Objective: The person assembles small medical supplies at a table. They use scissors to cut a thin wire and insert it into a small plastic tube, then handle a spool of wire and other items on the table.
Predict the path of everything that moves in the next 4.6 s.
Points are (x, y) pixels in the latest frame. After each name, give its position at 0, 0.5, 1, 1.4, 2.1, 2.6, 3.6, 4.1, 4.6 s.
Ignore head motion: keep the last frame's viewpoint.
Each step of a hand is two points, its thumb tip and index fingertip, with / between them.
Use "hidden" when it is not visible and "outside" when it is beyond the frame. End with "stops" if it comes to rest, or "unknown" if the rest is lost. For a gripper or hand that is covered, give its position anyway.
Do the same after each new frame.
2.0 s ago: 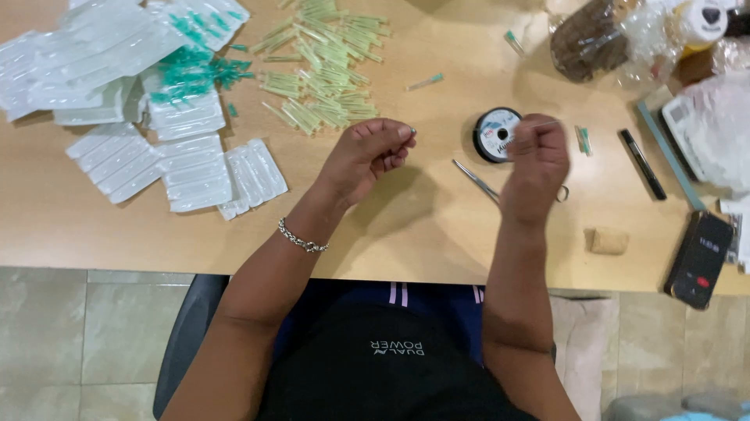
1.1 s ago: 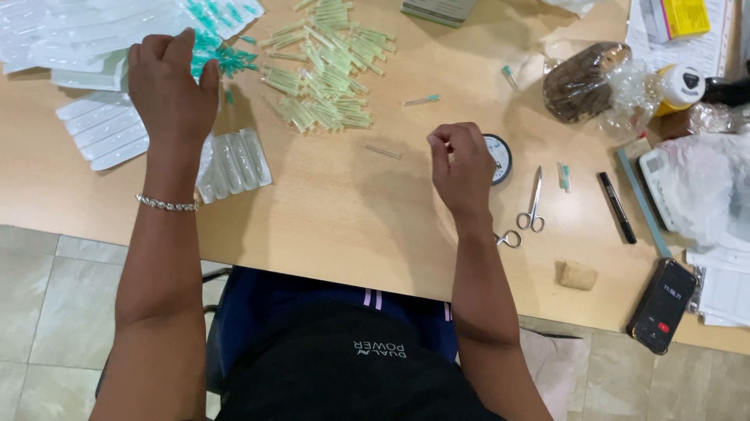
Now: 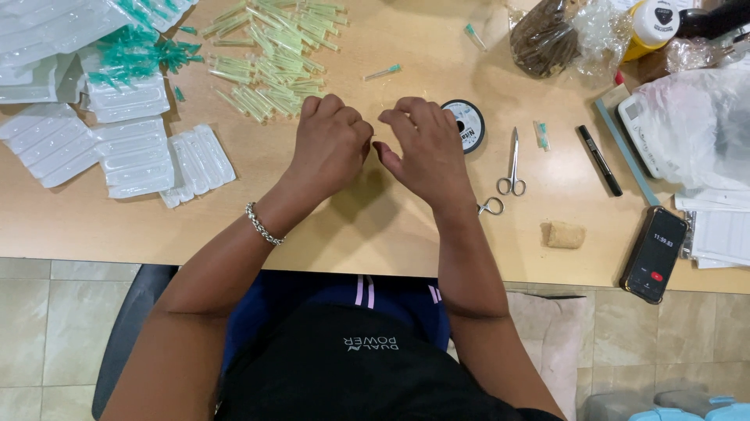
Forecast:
thin metal needle with thread: hidden (375, 123) (378, 133) (381, 137) stops
left hand: (368, 136)/(361, 141) (372, 128)/(371, 125) (374, 138)/(377, 135) (376, 142)/(378, 139) (376, 144)/(379, 141) (377, 146)/(379, 144) (377, 147)/(379, 143) (378, 147)/(380, 144) (382, 151)/(381, 148)
right hand: (384, 144)/(385, 118) (386, 122)/(378, 117) (386, 121)/(384, 123) (383, 122)/(384, 122) (386, 122)/(386, 123) (381, 126)/(384, 128) (386, 121)/(387, 124) (389, 120)/(385, 121) (382, 135)/(383, 137)

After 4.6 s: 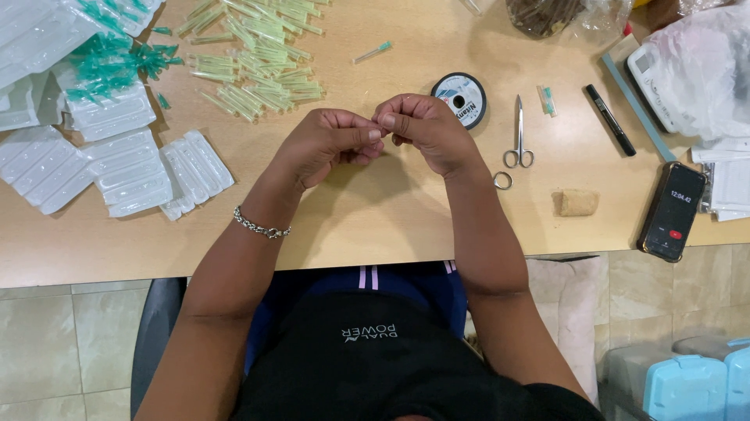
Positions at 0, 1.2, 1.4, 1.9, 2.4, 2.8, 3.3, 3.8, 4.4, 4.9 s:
long steel forceps: (496, 181) (459, 182) (457, 184) (456, 184) (400, 173) (399, 172) (398, 170) (400, 170) (391, 191) (395, 174)
thin metal needle with thread: (379, 126) (381, 127) (381, 126) (384, 125) (395, 143) (395, 144) (392, 140) (393, 140) (369, 112) (387, 132)
left hand: (383, 136)/(381, 133) (378, 133)/(377, 127) (378, 134)/(379, 128) (384, 137)/(384, 128) (391, 148)/(395, 140) (388, 150)/(393, 141) (380, 149)/(390, 137) (383, 146)/(392, 136) (372, 117)/(368, 107) (388, 136)/(386, 130)
right hand: (380, 119)/(382, 121) (485, 223)/(492, 185) (484, 227)/(490, 191) (410, 259)/(423, 214) (422, 237)/(378, 221) (432, 235)/(380, 223) (426, 226)/(392, 235) (415, 219)/(397, 235) (427, 249)/(375, 249) (438, 235)/(376, 237)

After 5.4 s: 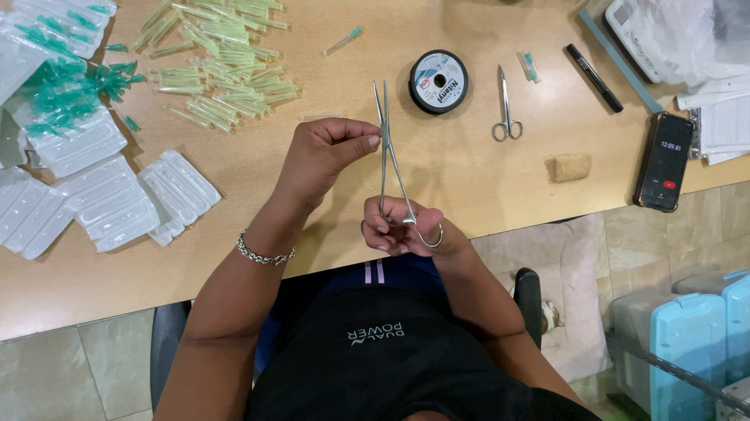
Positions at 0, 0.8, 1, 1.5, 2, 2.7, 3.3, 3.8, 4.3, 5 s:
long steel forceps: (389, 161) (389, 162) (390, 163) (388, 162) (388, 160) (410, 196) stops
right hand: (448, 212)/(380, 227) (447, 202)/(394, 231) (453, 200)/(396, 231) (447, 199)/(396, 230) (442, 195)/(399, 229) (424, 262)/(429, 250) (420, 260)/(439, 249) (420, 259)/(439, 250) (415, 253)/(433, 251) (411, 256)/(432, 251)

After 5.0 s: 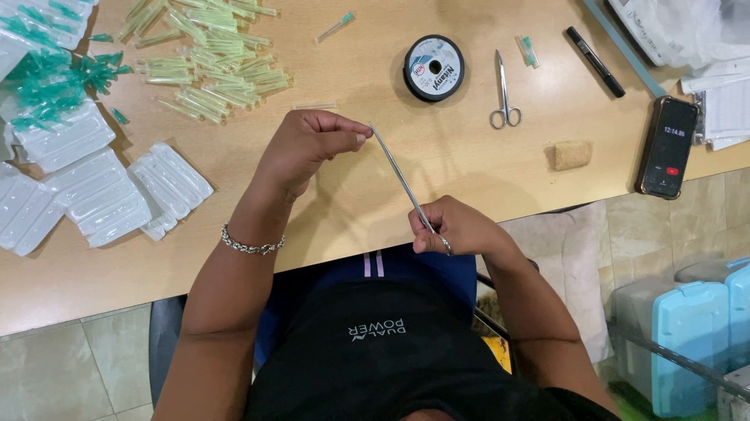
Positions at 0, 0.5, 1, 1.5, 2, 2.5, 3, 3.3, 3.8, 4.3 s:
long steel forceps: (407, 187) (407, 189) (455, 198) (480, 131) (465, 136) stops
thin metal needle with thread: (368, 133) (367, 133) (336, 92) (338, 96) (344, 99) (341, 99) (349, 101) (348, 98) (327, 86) (350, 112)
left hand: (367, 144)/(371, 129) (368, 143)/(369, 130) (337, 103)/(336, 94) (341, 109)/(339, 98) (347, 110)/(343, 101) (343, 110)/(339, 104) (350, 114)/(347, 107) (351, 112)/(350, 102) (323, 91)/(330, 78) (349, 122)/(356, 104)
right hand: (408, 248)/(429, 243) (406, 250)/(430, 242) (465, 260)/(466, 220) (474, 175)/(493, 167) (464, 170)/(485, 155) (342, 91)/(335, 84) (352, 82)/(350, 89) (348, 85)/(349, 91) (343, 93)/(340, 93) (353, 78)/(350, 81)

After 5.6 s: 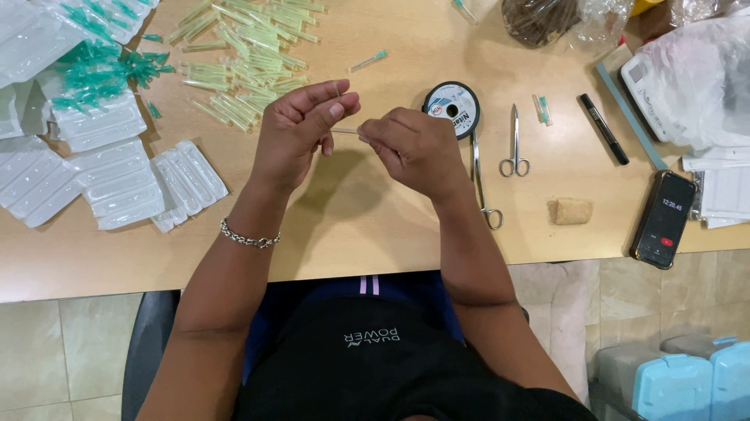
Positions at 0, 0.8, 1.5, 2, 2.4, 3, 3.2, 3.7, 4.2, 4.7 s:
thin metal needle with thread: (339, 95) (346, 103) (351, 104) (363, 110) (360, 114) (362, 150) (363, 162) (360, 167) (363, 129) (371, 125)
left hand: (341, 107)/(345, 85) (349, 116)/(354, 96) (355, 116)/(357, 93) (357, 116)/(354, 131) (357, 119)/(363, 114) (369, 172)/(359, 122) (365, 176)/(360, 128) (361, 183)/(360, 135) (364, 130)/(343, 92) (367, 128)/(344, 99)
right hand: (368, 128)/(362, 133) (370, 116)/(369, 124) (372, 117)/(366, 126) (373, 117)/(369, 121) (366, 117)/(367, 125) (376, 160)/(351, 120) (367, 169)/(358, 154) (364, 168)/(360, 165) (372, 130)/(368, 129) (362, 154)/(354, 91)

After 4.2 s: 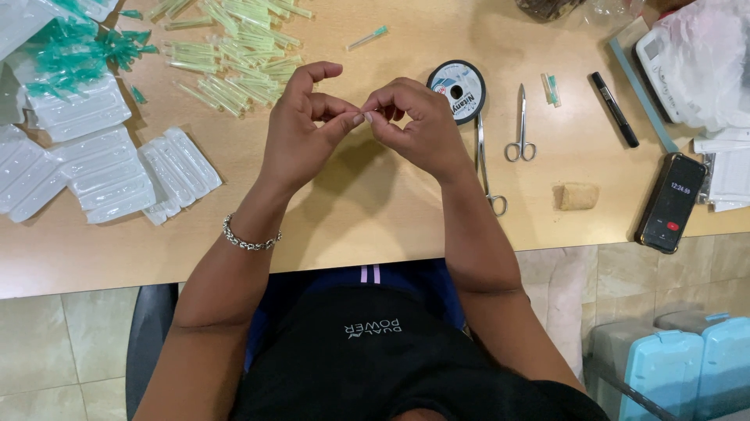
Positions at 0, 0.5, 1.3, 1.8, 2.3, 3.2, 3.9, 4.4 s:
thin metal needle with thread: (362, 113) (370, 109) (357, 121) (358, 128) (367, 120) (385, 108) stops
clear plastic needle cap: (342, 115) (342, 115) (342, 115) (342, 115) (341, 109) (340, 98) (356, 107) (362, 108)
left hand: (363, 114)/(339, 73) (366, 112)/(342, 80) (355, 118)/(342, 90) (354, 131)/(343, 101) (348, 104)/(336, 82) (352, 104)/(364, 104) (357, 116)/(369, 83) (352, 120)/(376, 92)
right hand: (372, 114)/(367, 113) (361, 140)/(352, 71) (359, 130)/(348, 111) (361, 131)/(358, 127) (383, 121)/(380, 122) (397, 107)/(398, 111) stops

